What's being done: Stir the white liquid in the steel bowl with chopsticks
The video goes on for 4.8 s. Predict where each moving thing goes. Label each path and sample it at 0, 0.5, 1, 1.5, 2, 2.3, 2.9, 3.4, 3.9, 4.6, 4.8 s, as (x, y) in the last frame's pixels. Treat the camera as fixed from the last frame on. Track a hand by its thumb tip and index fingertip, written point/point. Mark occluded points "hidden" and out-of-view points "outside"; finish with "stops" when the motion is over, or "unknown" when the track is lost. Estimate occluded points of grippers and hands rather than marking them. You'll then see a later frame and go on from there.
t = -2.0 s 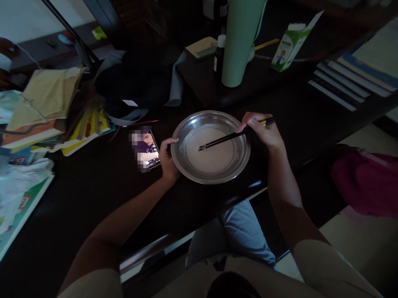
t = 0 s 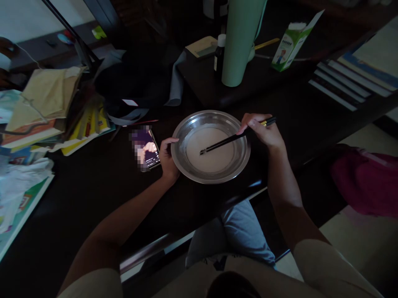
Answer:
pair of black chopsticks: (238, 136) (238, 139) (241, 138) (239, 138) (239, 139) (249, 132) (244, 134) (251, 131) (245, 135) (242, 138) (245, 131)
right hand: (248, 120)/(240, 133) (248, 121)/(242, 134) (252, 119)/(243, 132) (249, 121)/(242, 135) (249, 121)/(244, 136) (260, 108)/(250, 125) (254, 113)/(249, 129) (263, 106)/(255, 127) (264, 103)/(254, 125) (250, 115)/(249, 129) (256, 108)/(252, 125)

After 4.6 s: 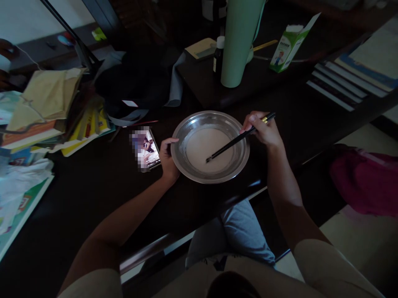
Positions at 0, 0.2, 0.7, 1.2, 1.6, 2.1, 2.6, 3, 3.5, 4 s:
pair of black chopsticks: (241, 137) (244, 131) (244, 129) (244, 130) (240, 133) stops
right hand: (249, 115)/(248, 129) (255, 108)/(251, 125) (255, 107)/(251, 124) (256, 108)/(250, 124) (248, 115)/(246, 128) (249, 113)/(246, 127) (250, 111)/(247, 126) (247, 118)/(243, 129) stops

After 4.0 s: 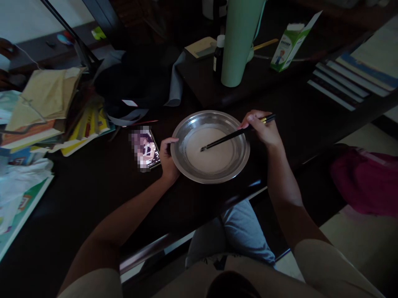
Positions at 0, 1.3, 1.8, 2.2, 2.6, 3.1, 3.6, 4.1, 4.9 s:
pair of black chopsticks: (238, 132) (242, 136) (239, 137) (245, 134) (247, 130) (247, 132) (246, 134) (242, 136) (233, 135)
right hand: (247, 115)/(244, 128) (248, 114)/(246, 129) (246, 118)/(244, 131) (252, 112)/(248, 128) (257, 108)/(251, 126) (257, 107)/(252, 126) (258, 106)/(253, 126) (252, 108)/(249, 126) (242, 115)/(240, 129)

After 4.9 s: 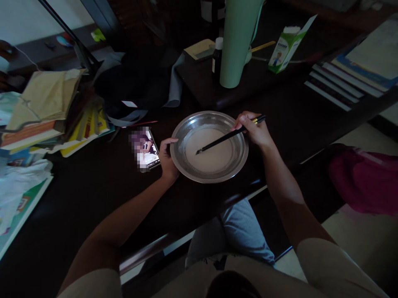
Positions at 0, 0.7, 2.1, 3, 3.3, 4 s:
pair of black chopsticks: (231, 135) (240, 134) (240, 129) (234, 134) (241, 131) (238, 136)
right hand: (240, 115)/(238, 129) (251, 107)/(247, 126) (254, 106)/(247, 123) (243, 115)/(240, 129) (261, 101)/(250, 123) (249, 112)/(244, 129)

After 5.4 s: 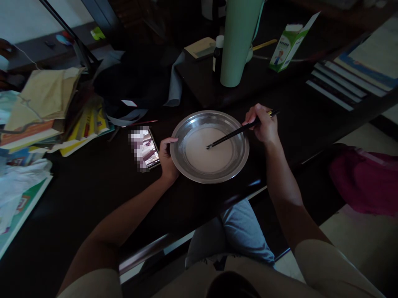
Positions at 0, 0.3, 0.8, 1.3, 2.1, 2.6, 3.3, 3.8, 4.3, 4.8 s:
pair of black chopsticks: (243, 129) (234, 133) (234, 135) (237, 135) (237, 128) (236, 131) (243, 133) (242, 131) (238, 131) (237, 131)
right hand: (261, 100)/(250, 123) (242, 115)/(240, 128) (242, 117)/(240, 129) (246, 113)/(243, 128) (249, 107)/(245, 124) (248, 108)/(244, 125) (258, 103)/(250, 125) (256, 103)/(249, 124) (250, 106)/(246, 124) (249, 108)/(244, 125)

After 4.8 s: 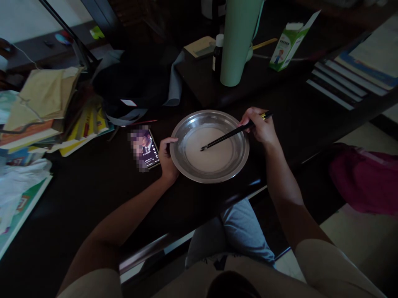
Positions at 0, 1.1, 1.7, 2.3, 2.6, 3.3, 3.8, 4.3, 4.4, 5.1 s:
right hand: (249, 107)/(244, 124) (254, 103)/(248, 125) (246, 112)/(244, 129) (244, 114)/(242, 129) (252, 105)/(247, 125) (244, 113)/(242, 128) (245, 111)/(242, 126) (246, 110)/(243, 125) (252, 104)/(247, 124) (246, 112)/(243, 128)

